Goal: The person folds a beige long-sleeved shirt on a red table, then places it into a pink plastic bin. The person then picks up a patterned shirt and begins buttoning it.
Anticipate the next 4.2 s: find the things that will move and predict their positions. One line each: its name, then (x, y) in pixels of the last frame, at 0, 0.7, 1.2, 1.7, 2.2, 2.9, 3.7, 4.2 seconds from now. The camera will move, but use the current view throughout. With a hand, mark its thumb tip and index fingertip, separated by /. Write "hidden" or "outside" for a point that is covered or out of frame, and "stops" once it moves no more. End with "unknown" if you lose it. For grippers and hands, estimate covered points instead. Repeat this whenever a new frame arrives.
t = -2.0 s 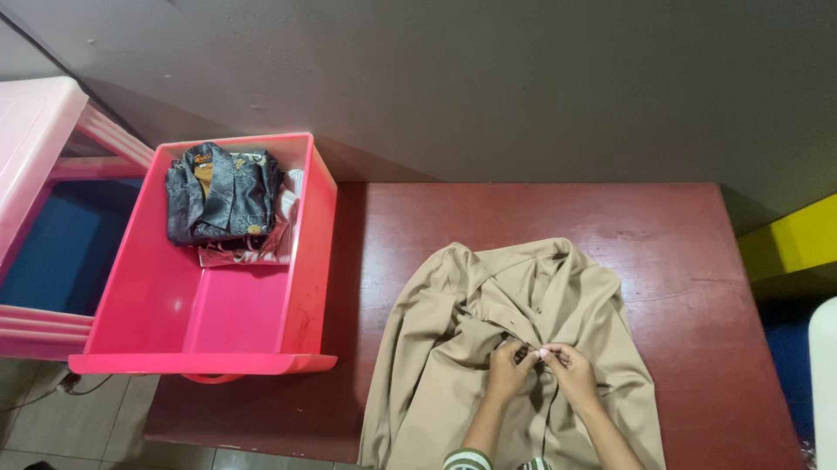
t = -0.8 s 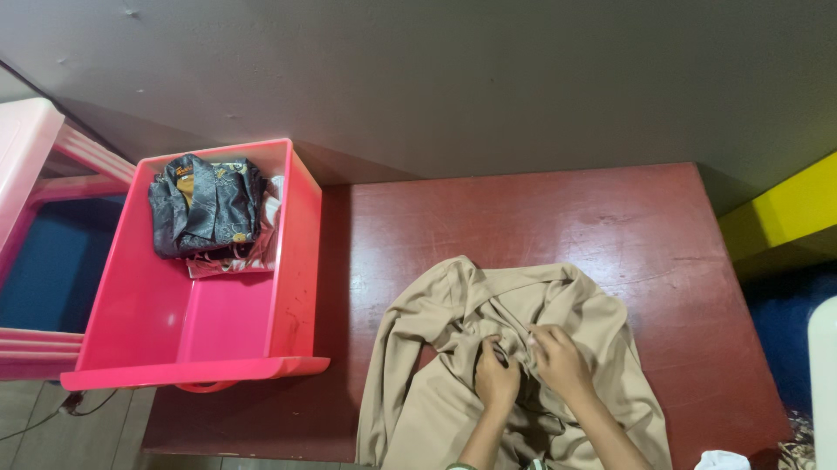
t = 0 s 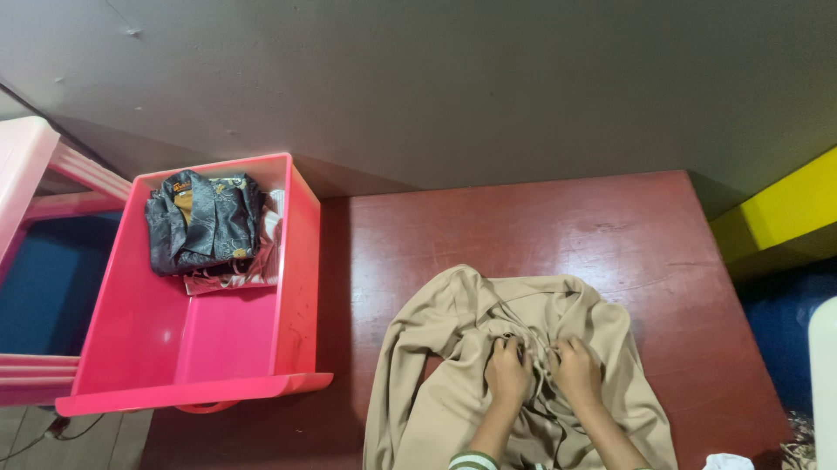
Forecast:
left hand: (527, 352)/(519, 342) (530, 339)/(527, 335) (540, 338)/(536, 332) (540, 334)/(534, 328) (530, 341)/(531, 336) (530, 348)/(531, 347) (532, 343)/(532, 352) (535, 352)/(536, 353)
right hand: (550, 350)/(554, 346) (541, 337)/(542, 333) (552, 335)/(555, 332) (551, 334)/(553, 329) (546, 336)/(548, 331) (541, 346)/(542, 344) stops

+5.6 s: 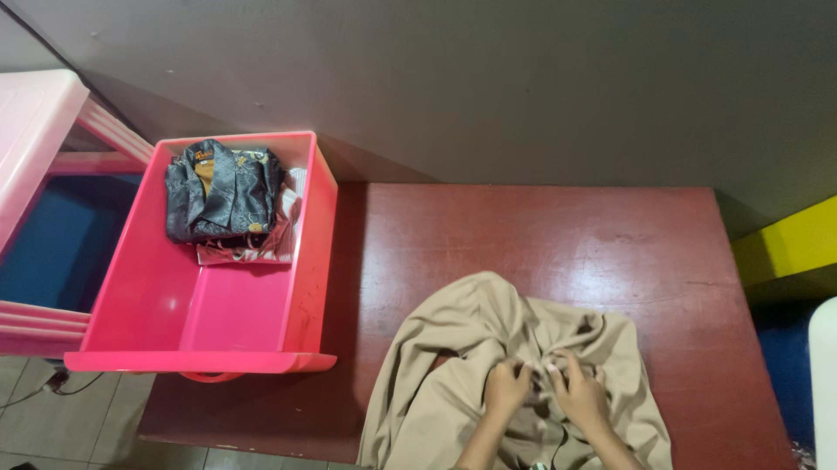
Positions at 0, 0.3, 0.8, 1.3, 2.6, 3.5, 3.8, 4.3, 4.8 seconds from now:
beige long-sleeved shirt: (515, 379) (518, 379) (528, 375) (530, 369) (530, 373) (523, 362) stops
left hand: (529, 365)/(526, 371) (536, 347)/(522, 338) (500, 300)/(495, 294) (539, 312)/(530, 302) (544, 326)/(540, 319) (529, 327)/(524, 322) (529, 327)/(523, 320) (549, 327)/(544, 323) (555, 324)/(548, 318)
right hand: (552, 369)/(557, 354) (570, 338)/(579, 328) (617, 298)/(621, 294) (596, 304)/(590, 290) (564, 324)/(569, 317) (585, 335)/(591, 330) (582, 340)/(594, 339) (564, 330)/(570, 329) (565, 325)/(563, 322)

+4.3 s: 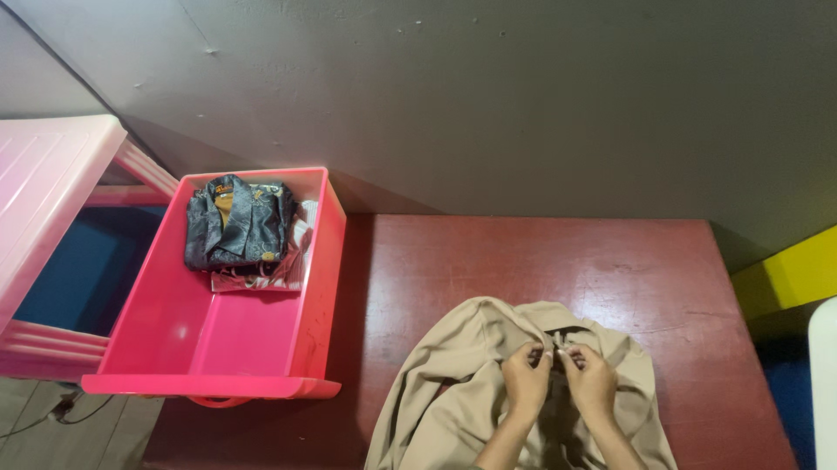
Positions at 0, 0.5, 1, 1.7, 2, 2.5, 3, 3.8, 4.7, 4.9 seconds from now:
beige long-sleeved shirt: (523, 386) (522, 387) (521, 386) (523, 390) (524, 393) (509, 400) (501, 394) (497, 401) (552, 337) (552, 347)
left hand: (548, 351)/(542, 347) (553, 348)/(546, 342) (544, 342)/(547, 341) (551, 355)/(549, 347) (552, 355)/(550, 351) (460, 316)/(448, 301) (578, 410)/(575, 359) (487, 315)/(482, 298) (422, 315)/(425, 291) (401, 348)/(397, 335)
right hand: (564, 355)/(570, 354) (564, 350)/(562, 347) (562, 352)/(561, 342) (563, 354)/(561, 350) (562, 356)/(559, 347) (615, 395)/(641, 374) (609, 389)/(614, 375) (567, 441)/(580, 427) (696, 353)/(690, 335) (678, 383)/(669, 367)

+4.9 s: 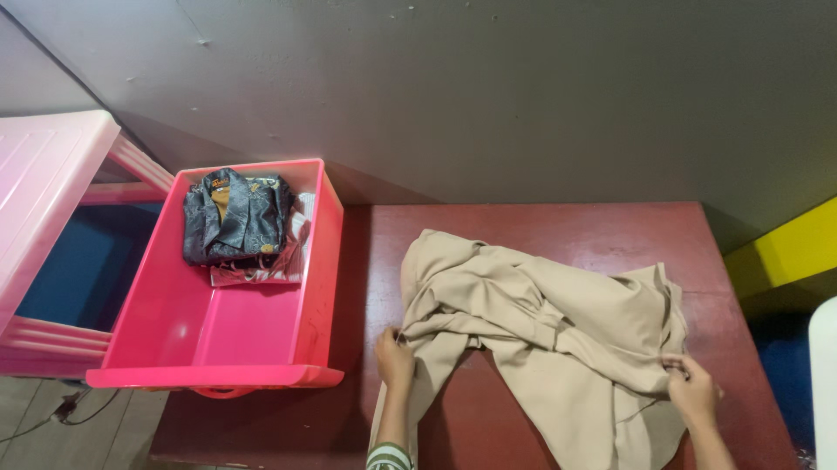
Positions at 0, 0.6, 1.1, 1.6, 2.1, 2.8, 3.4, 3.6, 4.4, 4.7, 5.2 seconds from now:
beige long-sleeved shirt: (549, 337) (551, 341) (556, 334) (555, 332) (552, 342) (551, 355) (563, 223) (549, 260) (560, 330) stops
left hand: (401, 341)/(397, 329) (444, 304)/(442, 293) (442, 316)/(422, 292) (428, 310)/(418, 280) (443, 340)/(430, 317) (417, 330)/(415, 320) (412, 260)/(415, 236) (423, 313)/(428, 290) (387, 381)/(363, 383) (416, 365)/(385, 347) (309, 415)/(356, 424)
right hand: (672, 368)/(663, 352) (639, 364)/(657, 353) (663, 346)/(672, 332) (679, 342)/(685, 340) (609, 400)/(634, 342) (641, 382)/(638, 352) (700, 284)/(699, 245) (681, 329)/(672, 297) (688, 434)/(690, 431) (658, 407)/(657, 406) (660, 404)/(660, 404)

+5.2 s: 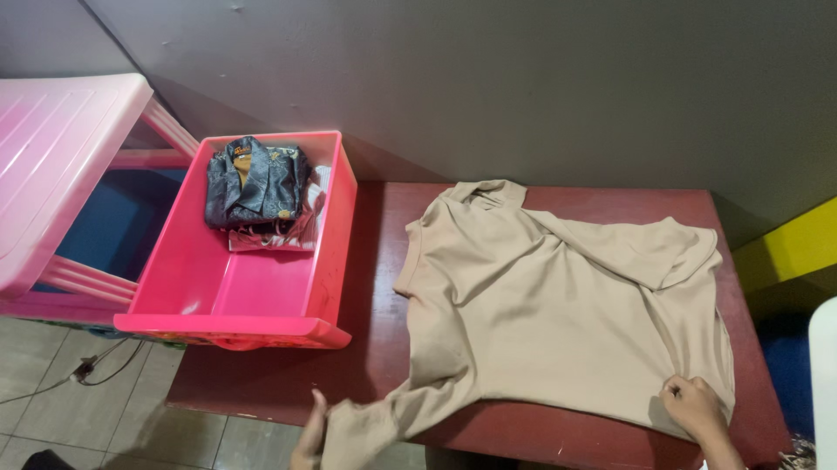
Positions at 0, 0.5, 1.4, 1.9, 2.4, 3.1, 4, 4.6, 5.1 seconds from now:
beige long-sleeved shirt: (565, 313) (560, 317) (538, 338) (539, 333) (535, 326) (540, 279) (546, 303) (549, 300) (546, 315)
left hand: (316, 386)/(361, 396) (379, 357)/(370, 370) (407, 305)/(394, 291) (429, 255)/(414, 244) (434, 237)/(430, 239) (421, 181)/(414, 162) (410, 248)/(400, 244) (436, 309)/(413, 285) (410, 335)/(388, 314)
right hand: (658, 387)/(659, 388) (650, 382)/(662, 359) (634, 355)/(651, 314) (681, 281)/(675, 286) (672, 255)/(671, 247) (636, 219)/(647, 188) (632, 279)/(648, 259) (638, 335)/(654, 313) (710, 376)/(732, 382)

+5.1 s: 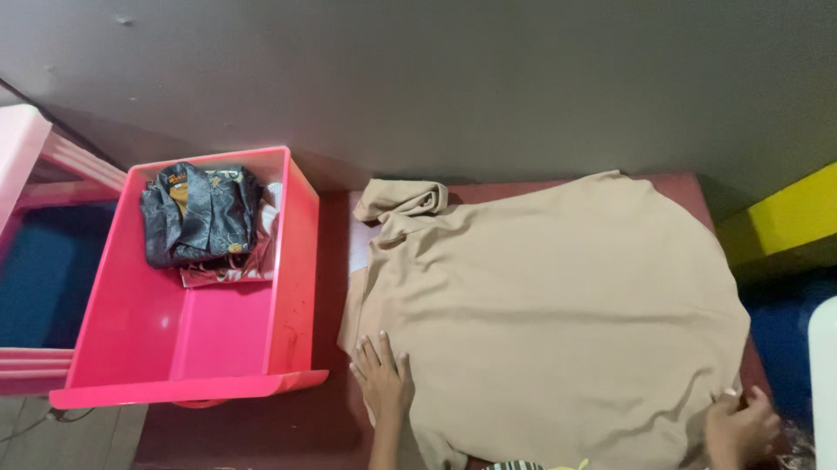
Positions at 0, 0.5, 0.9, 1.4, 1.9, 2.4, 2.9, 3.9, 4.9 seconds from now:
beige long-sleeved shirt: (549, 324) (555, 334) (556, 333) (549, 323) (553, 305) (549, 290) (551, 288) (552, 294) (559, 292)
left hand: (404, 354)/(379, 332) (383, 375)/(350, 362) (365, 385)/(355, 388) (380, 422)/(368, 406) (362, 344)/(371, 338) (381, 299)/(380, 294) (379, 321)/(362, 313) (376, 366)/(363, 373) (403, 275)/(406, 256)
right hand: (730, 383)/(753, 387) (746, 417)/(776, 437) (731, 420)/(745, 419) (676, 469)/(680, 448) (732, 364)/(736, 358) (694, 291)/(692, 288) (696, 340)/(728, 327) (731, 380)/(769, 372) (727, 374)/(765, 360)

